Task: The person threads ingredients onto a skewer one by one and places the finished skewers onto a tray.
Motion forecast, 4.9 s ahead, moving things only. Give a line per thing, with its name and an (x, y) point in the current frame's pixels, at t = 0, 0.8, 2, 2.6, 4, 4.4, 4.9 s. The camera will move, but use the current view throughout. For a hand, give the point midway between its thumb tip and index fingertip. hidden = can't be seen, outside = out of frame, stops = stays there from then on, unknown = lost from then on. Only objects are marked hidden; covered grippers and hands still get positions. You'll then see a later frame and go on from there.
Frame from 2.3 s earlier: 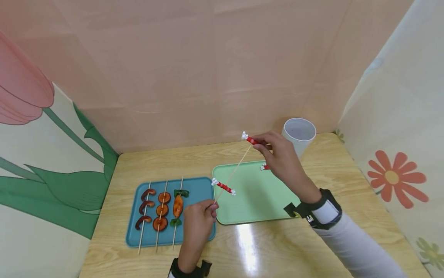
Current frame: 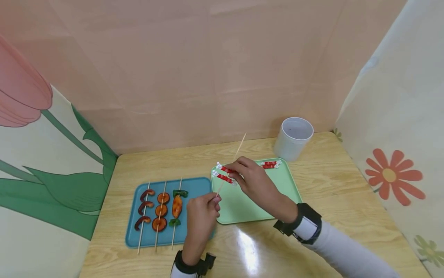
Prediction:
wooden skewer with red and white toy food: (230, 167) (211, 181) (233, 184) (230, 182) (229, 174) (224, 176) (213, 176)
red and white toy meat piece: (225, 169) (210, 187) (229, 189) (226, 188) (227, 179) (222, 181) (211, 183)
red and white toy meat piece: (268, 167) (266, 166) (250, 152) (248, 151) (230, 168) (226, 171) (215, 173)
left hand: (231, 198) (214, 213) (228, 213) (226, 211) (229, 206) (223, 206) (215, 209)
right hand: (239, 170) (282, 167) (262, 152) (261, 152) (242, 171) (252, 159) (282, 159)

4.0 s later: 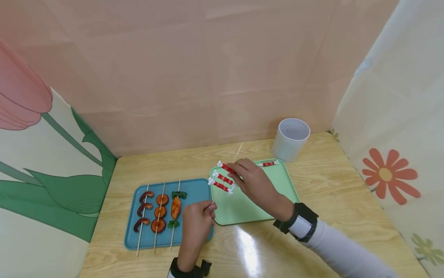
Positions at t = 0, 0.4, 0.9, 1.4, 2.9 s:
wooden skewer with red and white toy food: (226, 175) (221, 176) (211, 177) (209, 178) (223, 180)
red and white toy meat piece: (225, 179) (219, 181) (209, 183) (207, 184) (220, 187)
red and white toy meat piece: (228, 168) (223, 171) (213, 173) (211, 174) (225, 178)
red and white toy meat piece: (268, 164) (268, 164) (267, 164) (266, 163) (241, 151)
left hand: (226, 206) (221, 206) (213, 209) (211, 210) (218, 212)
right hand: (239, 171) (249, 160) (279, 159) (281, 164) (252, 151)

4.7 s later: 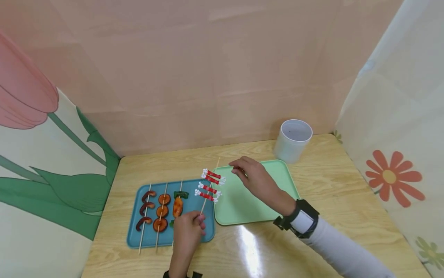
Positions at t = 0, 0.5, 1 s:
wooden skewer with red and white toy food: (210, 187) (196, 203) (198, 203)
red and white toy meat piece: (210, 189) (197, 204) (198, 205)
red and white toy meat piece: (212, 180) (197, 196) (199, 197)
red and white toy meat piece: (214, 175) (197, 192) (199, 192)
left hand: (215, 217) (208, 230) (207, 230)
right hand: (242, 169) (263, 160) (274, 159)

